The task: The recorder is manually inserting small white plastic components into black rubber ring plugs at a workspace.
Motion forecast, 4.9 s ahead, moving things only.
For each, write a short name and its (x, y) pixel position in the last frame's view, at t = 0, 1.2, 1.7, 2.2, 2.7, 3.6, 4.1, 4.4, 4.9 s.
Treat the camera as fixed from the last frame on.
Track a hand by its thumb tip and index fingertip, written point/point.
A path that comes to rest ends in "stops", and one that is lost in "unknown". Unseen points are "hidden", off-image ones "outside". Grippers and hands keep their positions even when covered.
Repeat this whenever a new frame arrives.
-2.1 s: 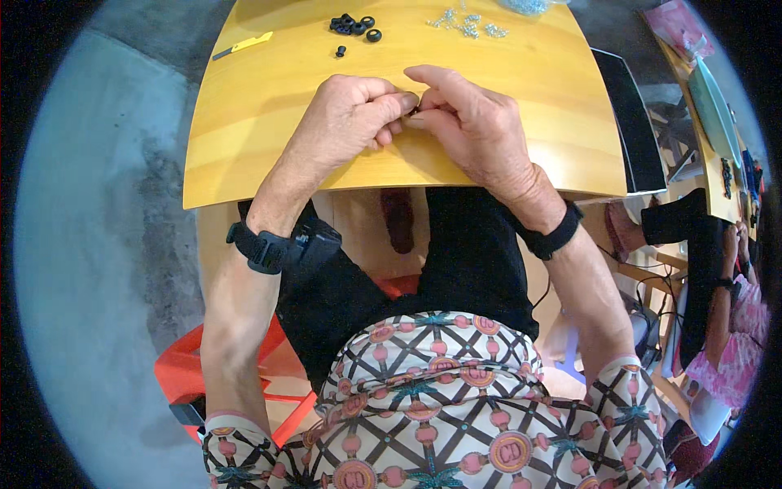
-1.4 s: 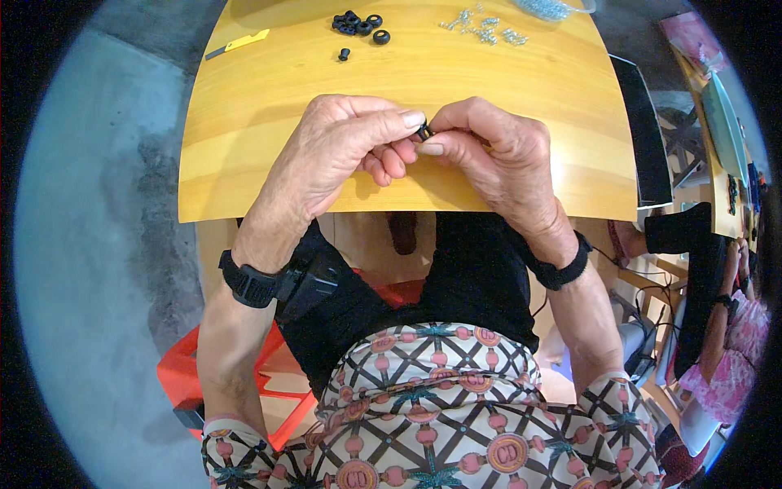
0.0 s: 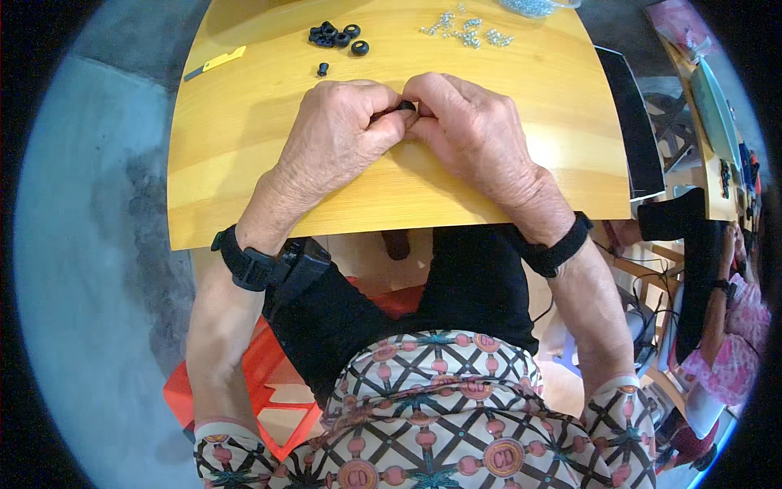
black rubber ring with plug: (406, 108) (411, 140) (414, 144) (411, 136) (409, 144) (399, 145) (391, 143) (398, 147) (397, 140)
left hand: (403, 120)/(402, 111) (402, 122)/(395, 160) (409, 136)/(404, 165) (400, 122)/(400, 160) (408, 142)/(400, 168) (396, 152)/(382, 150) (392, 153)/(385, 144) (404, 161)/(394, 153) (397, 152)/(391, 140)
right hand: (412, 122)/(425, 103) (413, 155)/(416, 122) (418, 158)/(416, 129) (417, 156)/(413, 119) (417, 161)/(417, 135) (409, 158)/(414, 138) (405, 153)/(417, 142) (410, 155)/(423, 148) (407, 136)/(416, 137)

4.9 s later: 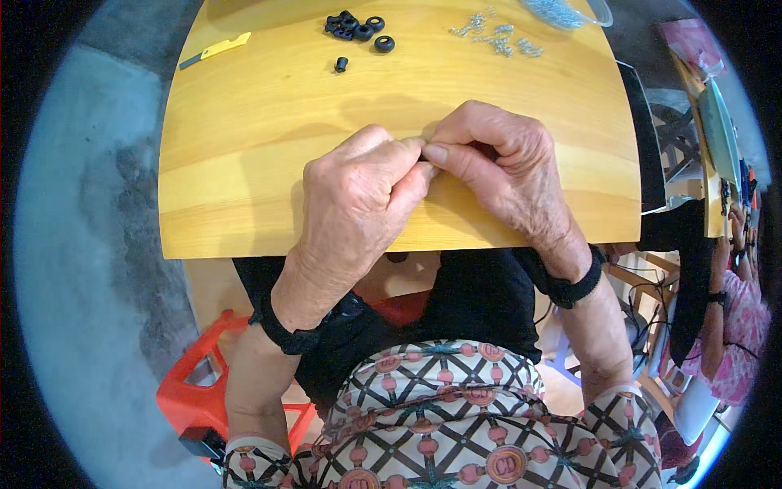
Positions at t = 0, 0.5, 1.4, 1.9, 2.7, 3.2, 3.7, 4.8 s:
black rubber ring with plug: (424, 155) (425, 162) (427, 151) (431, 224) (445, 340) (455, 339) (457, 327) hidden
left hand: (422, 168)/(417, 155) (417, 176)/(409, 169) (421, 171)/(413, 156) (424, 221)/(422, 233) (439, 337)/(430, 346) (443, 335)/(432, 342) (453, 321)/(439, 328) (358, 58)/(343, 32)
right hand: (436, 153)/(445, 154) (427, 171)/(441, 151) (433, 157)/(434, 135) (430, 254)/(425, 209) (444, 353)/(452, 324) (457, 349)/(458, 324) (464, 334)/(469, 321) (663, 128)/(660, 115)

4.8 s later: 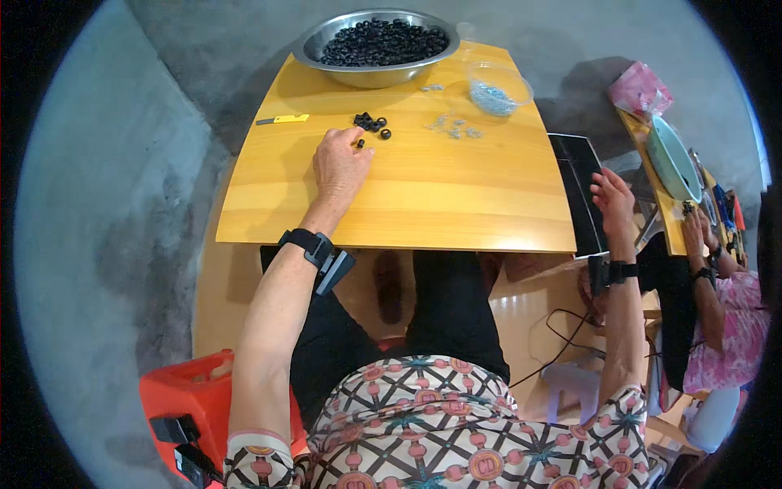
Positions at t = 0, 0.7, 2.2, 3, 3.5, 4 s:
left hand: (370, 152)/(362, 132) (381, 155)/(375, 136) (422, 163)/(420, 159) (414, 163)/(412, 157) (415, 173)/(416, 166) (370, 132)/(368, 123)
right hand: (604, 177)/(603, 169) (437, 123)/(436, 120) (438, 158)/(438, 153) (417, 170)/(425, 158) (451, 178)/(451, 185) (471, 186)/(471, 187)

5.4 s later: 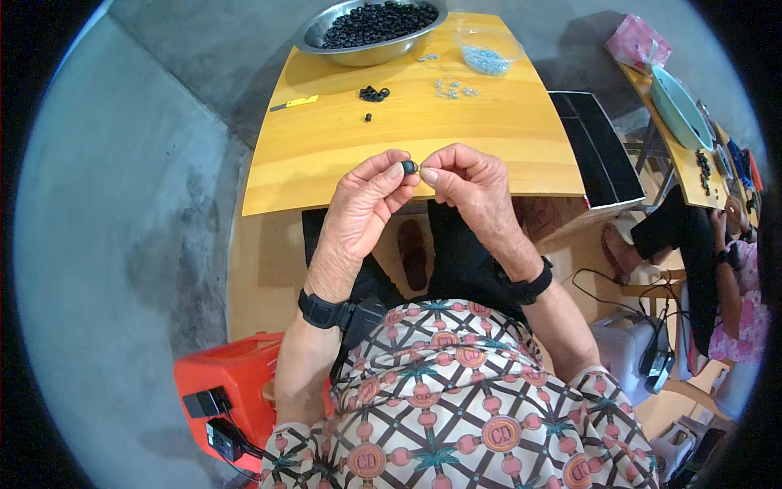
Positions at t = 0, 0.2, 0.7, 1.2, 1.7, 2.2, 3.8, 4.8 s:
black rubber ring: (408, 167) (404, 179) (395, 203) (388, 219) (376, 228) (367, 227) hidden (309, 244)
small black cylindrical plug: (368, 117) (368, 117) (368, 117) (368, 117) (368, 117) (368, 117) hidden (332, 238)
tiny silvery-white insert: (419, 169) (414, 180) (405, 202) hidden hidden hidden hidden hidden
left hand: (391, 168)/(402, 158) (386, 181)/(397, 169) (387, 208)/(391, 188) (383, 226)/(388, 207) (370, 229)/(382, 209) (353, 230)/(366, 211) unknown
right hand: (427, 172)/(426, 173) (423, 180)/(422, 180) (416, 207)/(420, 206) (403, 222)/(412, 220) (382, 230)/(388, 218) (381, 229)/(379, 220) (378, 121)/(380, 117) (338, 242)/(331, 225)

